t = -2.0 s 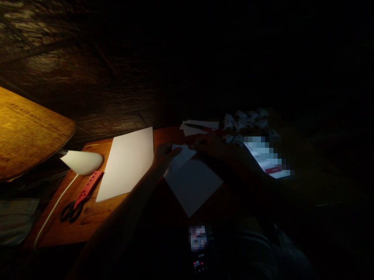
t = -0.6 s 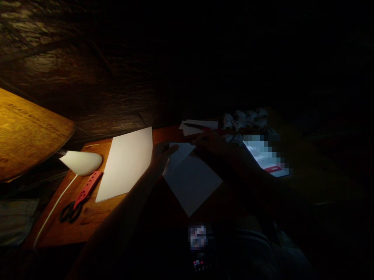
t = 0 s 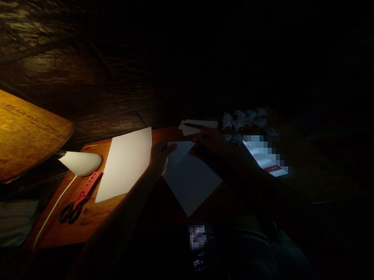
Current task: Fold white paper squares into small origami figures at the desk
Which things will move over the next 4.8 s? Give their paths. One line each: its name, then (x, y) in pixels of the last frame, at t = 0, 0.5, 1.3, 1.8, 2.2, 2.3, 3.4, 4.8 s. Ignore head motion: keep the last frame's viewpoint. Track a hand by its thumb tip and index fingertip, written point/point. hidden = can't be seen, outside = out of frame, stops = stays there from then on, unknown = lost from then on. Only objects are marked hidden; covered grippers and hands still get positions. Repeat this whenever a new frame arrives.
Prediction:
left hand: (178, 146)/(172, 150) (182, 149)/(177, 153) (182, 147)/(180, 150) (182, 151)/(181, 152) (184, 150)/(180, 152) (183, 149)/(179, 152) (181, 150)/(175, 152) (184, 152)/(179, 154)
right hand: (189, 139)/(197, 145) (191, 134)/(194, 146) (187, 149)/(188, 151) (185, 149)/(185, 151) (184, 151)/(185, 153) (184, 151)/(184, 153) (187, 152)/(187, 152) (187, 151)/(188, 155)

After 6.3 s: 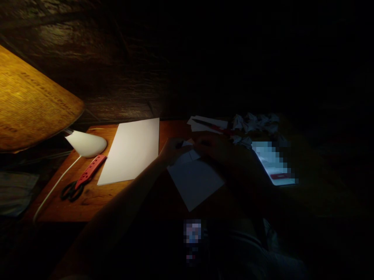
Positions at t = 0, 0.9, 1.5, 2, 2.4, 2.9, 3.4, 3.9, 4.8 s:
folded white paper triangle: (188, 150) (187, 151) (186, 150) (186, 148) (186, 147) (185, 144) (187, 144) (192, 138) (196, 142)
left hand: (193, 147)/(187, 151) (193, 146)/(187, 149) (190, 144)/(184, 146) (188, 141)/(180, 145) (186, 135)/(174, 145) (181, 132)/(170, 143) (183, 132)/(173, 143) (184, 134)/(179, 140) (191, 144)/(184, 147)
right hand: (195, 145)/(197, 149) (195, 144)/(198, 149) (195, 143)/(197, 147) (194, 139)/(200, 145) (194, 138)/(204, 145) (196, 137)/(201, 143) (199, 133)/(205, 141) (191, 147)/(196, 145) (193, 142)/(200, 145)

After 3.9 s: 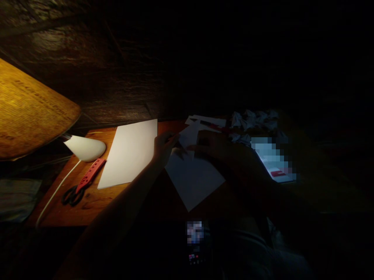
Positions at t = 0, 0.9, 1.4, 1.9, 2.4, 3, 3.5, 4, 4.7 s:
folded white paper triangle: (189, 138) (194, 142) (193, 142) (194, 141) (194, 141) (195, 141) (189, 155) stops
flat white paper square: (193, 178) (193, 178) (193, 178) (193, 178) (193, 178) (193, 178) (193, 178) (194, 180) (177, 172)
left hand: (182, 134)/(177, 140) (189, 144)/(182, 148) (189, 145)/(182, 147) (189, 144)/(183, 148) (184, 143)/(181, 147) (179, 137)/(178, 145) (186, 149)/(180, 152) (185, 148)/(185, 144) (186, 150)/(191, 148)
right hand: (188, 147)/(194, 145) (190, 142)/(198, 144) (189, 148)/(194, 145) (191, 141)/(200, 144) (193, 140)/(199, 142) (193, 140)/(198, 142) (196, 136)/(197, 136) (196, 153)/(193, 150) (214, 130)/(212, 125)

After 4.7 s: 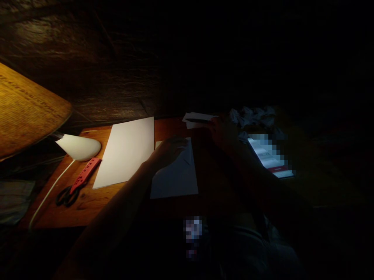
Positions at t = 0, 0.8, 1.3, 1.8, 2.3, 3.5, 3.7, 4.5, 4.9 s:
red-handled knife: (206, 122) (207, 121) (213, 118) (211, 105) (229, 120) (214, 139) (214, 140) (214, 146) (214, 150)
right hand: (211, 127)/(210, 123) (212, 124)/(211, 125) (215, 121)/(211, 118) (220, 116)/(215, 112) (222, 131)/(220, 127) (220, 141)/(218, 143) (220, 142)/(217, 145) (220, 147)/(218, 149) (220, 151)/(218, 153)

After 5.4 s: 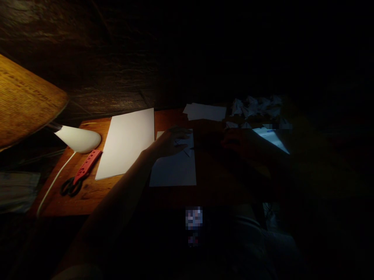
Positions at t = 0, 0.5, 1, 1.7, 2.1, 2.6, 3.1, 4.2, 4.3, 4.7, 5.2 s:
folded white paper triangle: (187, 146) (187, 146) (187, 146) (185, 143) (184, 141) (186, 144) (182, 130) (191, 131) (190, 126) (186, 128) (185, 135)
red-handled knife: (215, 145) (216, 150) (216, 153) (227, 107) (209, 112) (205, 112) (208, 113) stops
left hand: (186, 145)/(189, 140) (186, 145)/(190, 140) (186, 145)/(189, 140) (185, 145)/(191, 133) (185, 146)/(191, 129) (181, 140)/(185, 132) (184, 134)/(178, 128) (176, 120)/(169, 130) (176, 121)/(173, 127) (181, 128)/(177, 123) (183, 128)/(176, 126)
right hand: (223, 145)/(221, 147) (224, 150)/(222, 152) (224, 153)/(222, 156) (225, 105)/(222, 104) (212, 113)/(209, 113) (207, 114)/(203, 113) (186, 129)/(188, 128) (190, 121)/(197, 125) (190, 120)/(195, 122) (187, 134)/(190, 121) (187, 138)/(187, 129)

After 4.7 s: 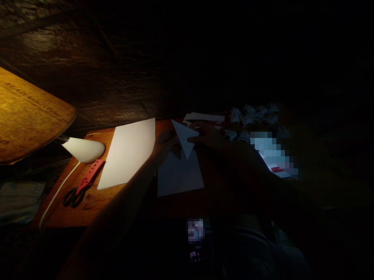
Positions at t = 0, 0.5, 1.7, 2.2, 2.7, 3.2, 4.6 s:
folded white paper triangle: (185, 138) (185, 144) (182, 139) (185, 139) (186, 141) (183, 149) (182, 144)
left hand: (181, 137)/(177, 133) (183, 138)/(176, 136) (184, 141)/(180, 132) (184, 142)/(182, 136) (186, 145)/(184, 135) (181, 135)/(183, 134) (186, 147)/(180, 143)
right hand: (186, 143)/(189, 131) (187, 147)/(186, 138) (187, 135)/(188, 130) (190, 134)/(189, 128) (188, 133)/(188, 129) (194, 137)/(192, 140) (189, 142)/(190, 141)

